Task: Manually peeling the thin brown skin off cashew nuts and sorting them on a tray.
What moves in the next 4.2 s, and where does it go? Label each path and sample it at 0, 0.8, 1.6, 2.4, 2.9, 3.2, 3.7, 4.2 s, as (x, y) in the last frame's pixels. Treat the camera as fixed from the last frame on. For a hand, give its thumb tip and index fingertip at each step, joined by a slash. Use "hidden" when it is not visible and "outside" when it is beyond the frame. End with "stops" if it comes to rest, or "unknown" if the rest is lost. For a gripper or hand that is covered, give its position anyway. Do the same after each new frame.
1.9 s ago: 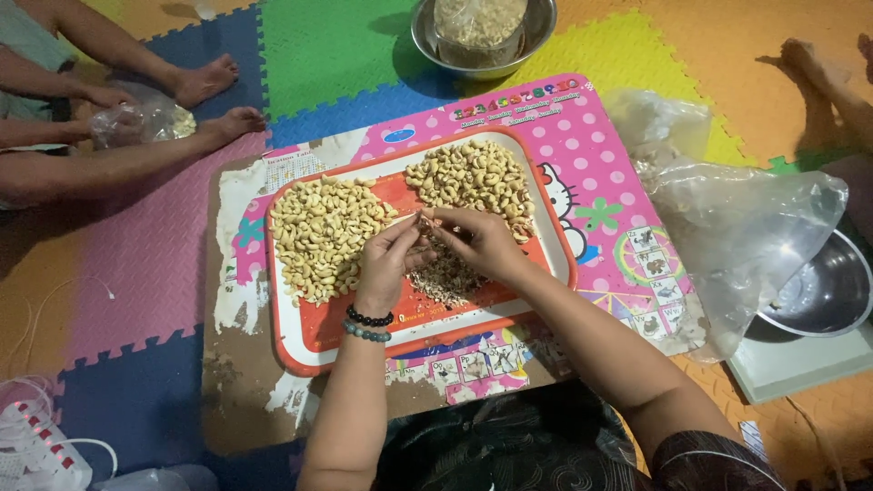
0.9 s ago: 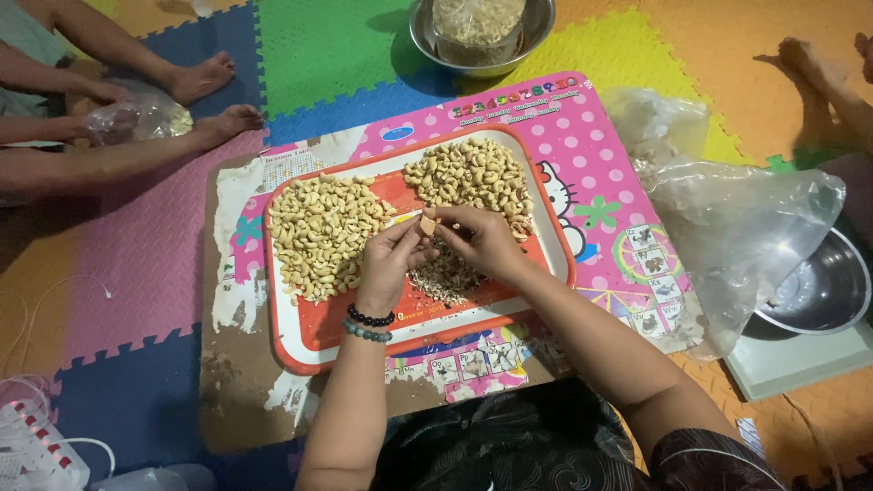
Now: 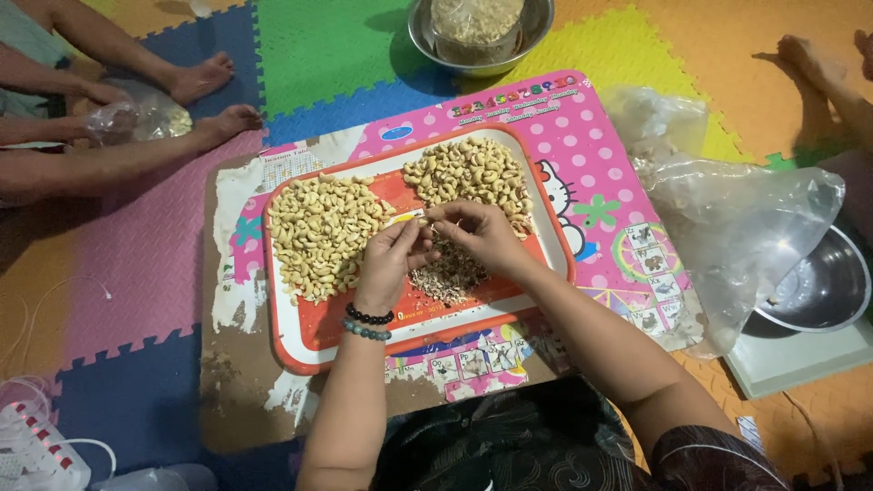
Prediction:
small peeling blade with tan grip: (432, 217) (436, 212) (460, 190) (434, 218) (439, 214) (476, 172) (469, 172) (435, 208)
cashew nut: (423, 220) (424, 218) (431, 219) (425, 225) (430, 224) (380, 207) hidden hidden
cashew nut: hidden hidden hidden hidden hidden hidden (423, 170) (423, 216)
left hand: (415, 219)/(428, 225) (415, 226)/(420, 214) (429, 231)/(427, 221) (425, 232)/(421, 227) (429, 231)/(427, 226) (389, 211)/(383, 194) (425, 181)/(421, 172) (422, 224)/(420, 212)
right hand: (433, 225)/(431, 211) (430, 226)/(430, 210) (458, 203)/(456, 195) (439, 226)/(432, 215) (443, 223)/(438, 212) (476, 186)/(470, 187) (469, 187)/(464, 182) (437, 224)/(434, 203)

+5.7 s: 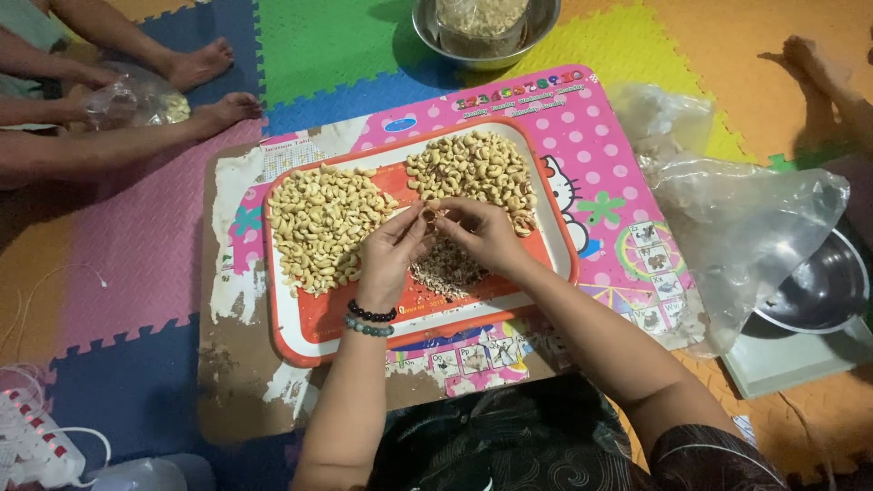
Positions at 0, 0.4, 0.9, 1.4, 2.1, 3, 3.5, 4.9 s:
small peeling blade with tan grip: (432, 206) (433, 203) (429, 215) (435, 208) (435, 215) (432, 215) (428, 216) (425, 230)
left hand: (422, 221)/(419, 203) (423, 220)/(419, 204) (424, 222)/(420, 209) (423, 219)/(422, 207) (422, 218)/(424, 207) (410, 213)/(417, 205) (410, 212)/(417, 204) (409, 212)/(425, 220)
right hand: (436, 221)/(433, 203) (432, 226)/(431, 200) (441, 216)/(433, 203) (437, 218)/(432, 200) (441, 215)/(434, 205) (429, 231)/(426, 217) stops

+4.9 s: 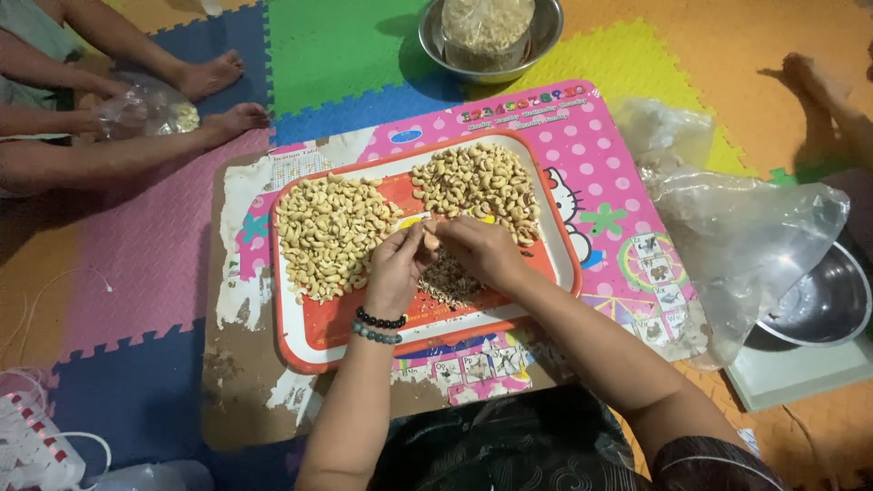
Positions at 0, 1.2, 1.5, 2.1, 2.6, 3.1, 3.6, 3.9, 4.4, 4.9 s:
small peeling blade with tan grip: (431, 239) (451, 203) (447, 211) (434, 229) (453, 201) (478, 184) (454, 203) (436, 212) (433, 228) (440, 212)
cashew nut: hidden hidden hidden hidden hidden hidden (463, 214) (439, 229) (425, 223) (429, 218)
left hand: (416, 221)/(430, 229) (421, 225)/(427, 217) (425, 229)/(425, 215) (433, 232)/(430, 221) (411, 219)/(421, 220) (377, 216)/(354, 204) (435, 235)/(434, 222) (431, 231)/(429, 222) (416, 223)/(421, 214) (424, 228)/(423, 210)
right hand: (447, 236)/(433, 231) (453, 218)/(448, 213) (447, 226)/(444, 214) (443, 231)/(435, 219) (454, 217)/(451, 201) (480, 210)/(482, 180) (469, 224)/(465, 192) (446, 237)/(445, 194) (441, 238)/(433, 216) (443, 233)/(441, 209)

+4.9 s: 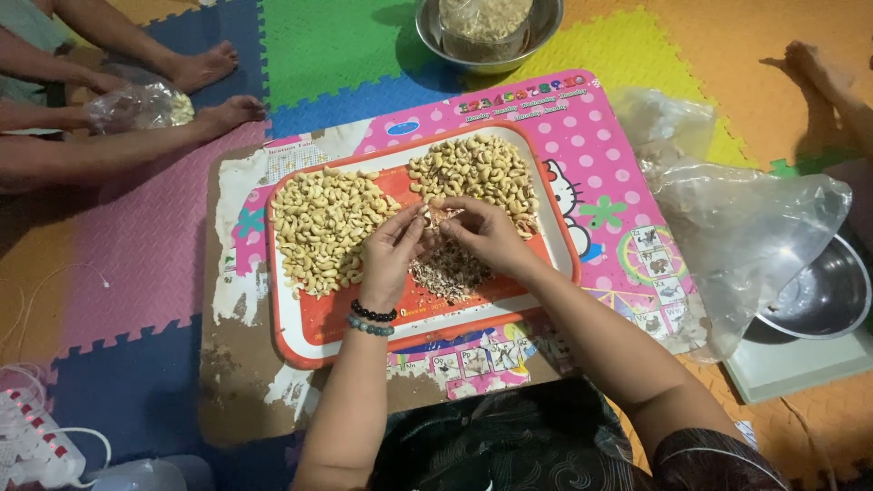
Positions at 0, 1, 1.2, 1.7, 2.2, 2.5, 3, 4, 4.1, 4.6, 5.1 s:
small peeling blade with tan grip: (436, 206) (434, 207) (433, 209) (432, 213) (429, 211) (429, 210) (431, 211) (429, 222) (429, 220) (429, 224) (432, 211)

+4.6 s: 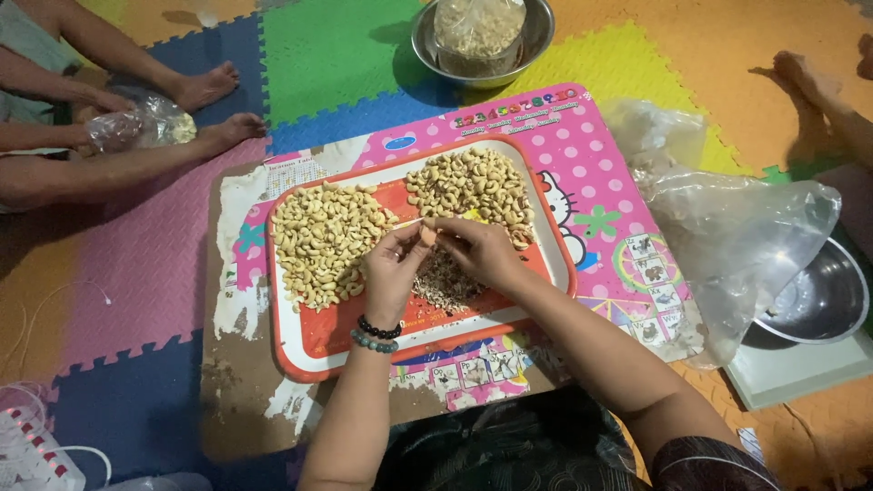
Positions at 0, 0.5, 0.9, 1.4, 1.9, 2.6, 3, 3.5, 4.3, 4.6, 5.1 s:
left hand: (431, 240)/(419, 224) (420, 237)/(417, 221) (410, 228)/(415, 221) (423, 237)/(424, 225) (426, 248)/(420, 229) stops

